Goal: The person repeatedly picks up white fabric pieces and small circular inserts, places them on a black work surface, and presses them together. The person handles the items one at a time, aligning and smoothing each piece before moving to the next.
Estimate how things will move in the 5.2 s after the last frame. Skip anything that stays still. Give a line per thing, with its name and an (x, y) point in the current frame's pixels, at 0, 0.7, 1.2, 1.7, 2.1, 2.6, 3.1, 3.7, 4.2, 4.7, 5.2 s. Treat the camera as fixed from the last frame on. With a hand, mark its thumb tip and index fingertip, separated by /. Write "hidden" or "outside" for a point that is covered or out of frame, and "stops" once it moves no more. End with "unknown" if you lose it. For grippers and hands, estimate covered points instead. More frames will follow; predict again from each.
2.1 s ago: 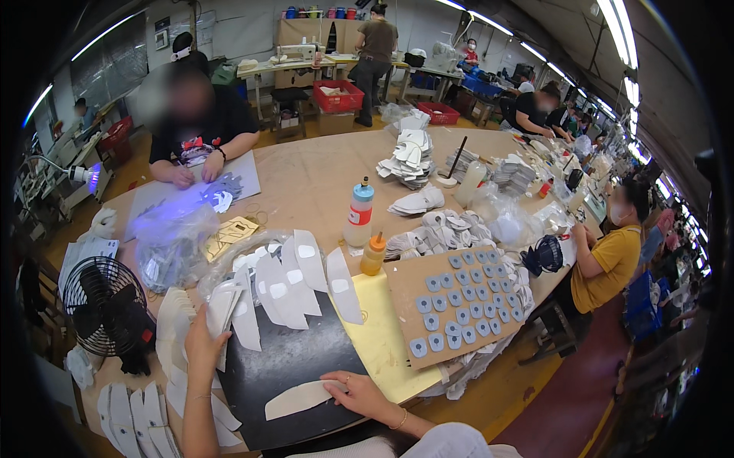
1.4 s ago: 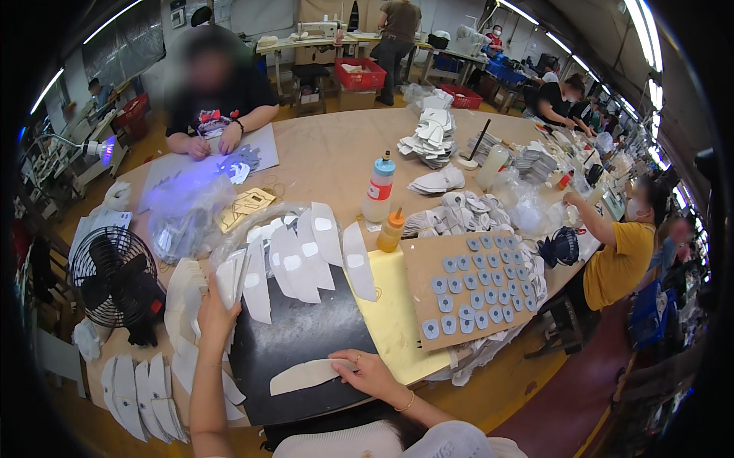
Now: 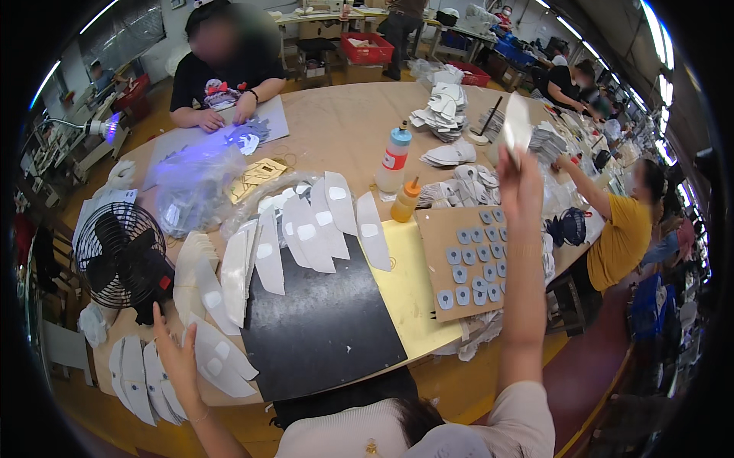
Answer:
cream curved strip with glossy back: (517, 124) (524, 77) (326, 327) (324, 337) (335, 329) (334, 326) (349, 337) (345, 354) (339, 342) stops
white curved fabric piece with patch: (214, 364) (214, 364) (214, 364) (214, 364) (214, 364) (223, 362) (257, 363) (335, 336) (331, 328) stops
left hand: (192, 326)/(157, 303) (185, 372)/(161, 360) (193, 367)/(184, 367) (210, 385)/(202, 395) (212, 380)/(197, 383) (206, 347)/(194, 345) (252, 344)/(256, 336) (312, 356)/(314, 356) (303, 349)/(300, 360) (305, 349)/(300, 361) (304, 353)/(292, 360)
right hand: (516, 150)/(509, 148) (527, 81)/(530, 86) (362, 321)/(362, 319) (353, 332)/(353, 328) (366, 320)/(368, 317) (369, 323)/(365, 307) (392, 334)/(387, 328) (387, 339)/(383, 332) (375, 326)/(378, 308) stops

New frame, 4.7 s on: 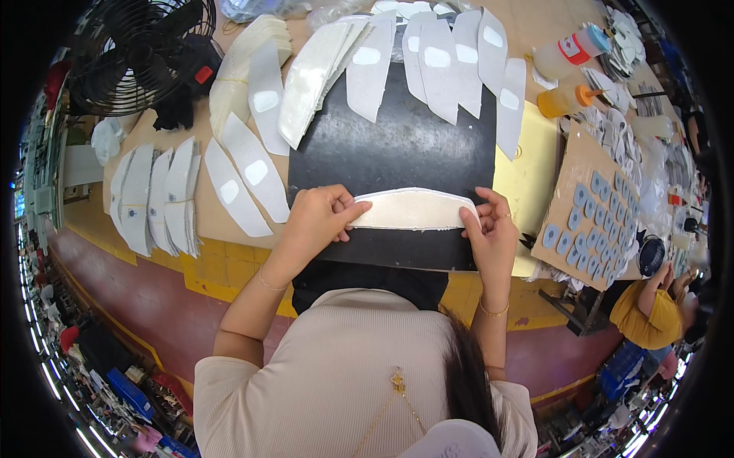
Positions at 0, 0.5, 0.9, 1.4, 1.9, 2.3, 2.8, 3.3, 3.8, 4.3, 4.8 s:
cream curved strip with glossy back: (413, 211) (411, 210) (432, 208) (411, 211) (413, 209) (426, 207) (439, 204) (427, 205) (426, 204) (527, 257) (515, 263)
white curved fabric piece with patch: (413, 191) (411, 192) (412, 192) (412, 192) (418, 197) (423, 200) (429, 196) (398, 230) (393, 227) (398, 181) (327, 73)
left hand: (366, 204)/(351, 214) (362, 207)/(342, 210) (389, 236)/(399, 194) (376, 231)/(356, 179) (364, 223)/(346, 183) (354, 213)/(350, 198) (372, 232)/(376, 227) (387, 231)/(392, 227) (381, 228)/(380, 220) (347, 197)/(355, 172) (242, 123)/(231, 114)
right hand: (464, 211)/(476, 191) (462, 213)/(476, 190) (399, 237)/(403, 192) (432, 241)/(482, 189) (380, 245)/(395, 191) (380, 241)/(389, 214) (371, 241)/(404, 233) (410, 236)/(414, 241) (408, 238)/(413, 244) (568, 283)/(553, 278) (545, 281)/(531, 258)

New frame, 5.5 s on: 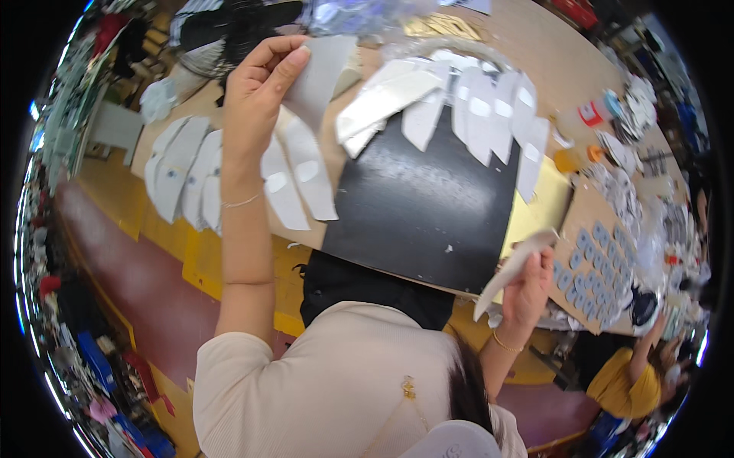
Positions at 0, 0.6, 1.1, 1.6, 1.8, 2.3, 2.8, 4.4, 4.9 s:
cream curved strip with glossy back: (513, 266) (442, 278) (423, 240) (426, 239) (431, 239) (436, 236) (430, 239) (447, 222) (440, 211)
white curved fabric piece with patch: (318, 78) (432, 235) (428, 222) (427, 224) (433, 225) (437, 226) (431, 224) (446, 216) (439, 204)
left hand: (313, 63)/(319, 53) (421, 260)/(419, 254) (381, 222)/(371, 231) (385, 224)/(374, 231) (391, 224)/(377, 231) (393, 223)/(378, 233) (387, 223)/(374, 233) (306, 347)/(310, 363) (318, 368)/(323, 367)
right hand: (530, 257)/(530, 244) (453, 276)/(459, 266) (466, 252)/(468, 265) (471, 252)/(475, 267) (474, 250)/(479, 265) (479, 243)/(486, 259) (472, 250)/(476, 264) (466, 269)/(480, 226) (472, 262)/(488, 223)

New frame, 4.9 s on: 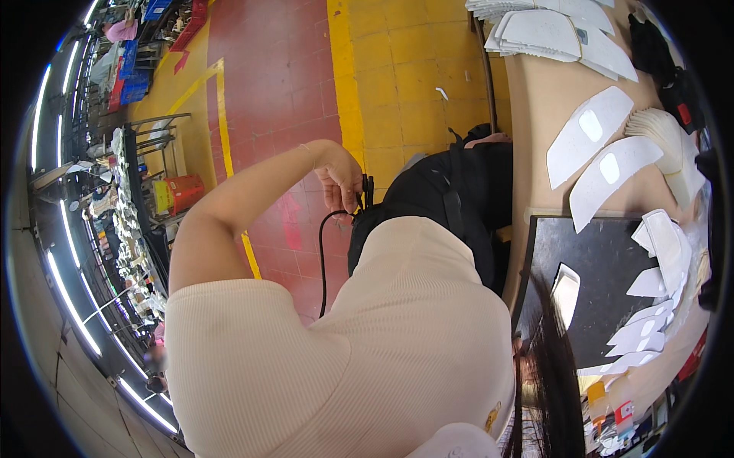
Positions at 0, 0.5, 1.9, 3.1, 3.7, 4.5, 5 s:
cream curved strip with glossy back: (565, 298) (560, 301) (553, 313) (552, 292) (558, 322) (538, 371) (523, 413)
white curved fabric piece with patch: (572, 298) (568, 298) (542, 285) (544, 257) (547, 285) (524, 295) (672, 249)
left hand: (349, 212)/(350, 213) (359, 220)/(357, 221) (527, 294)/(561, 304) (530, 274)/(570, 267) (575, 286)/(575, 276) (557, 304)/(558, 297) (684, 255)/(693, 243)
right hand: (524, 343)/(558, 349) (524, 345)/(557, 350) (503, 326)/(550, 337) (525, 289)/(568, 300) (542, 309)/(548, 311) (530, 393)/(518, 388) (505, 452)/(512, 433)

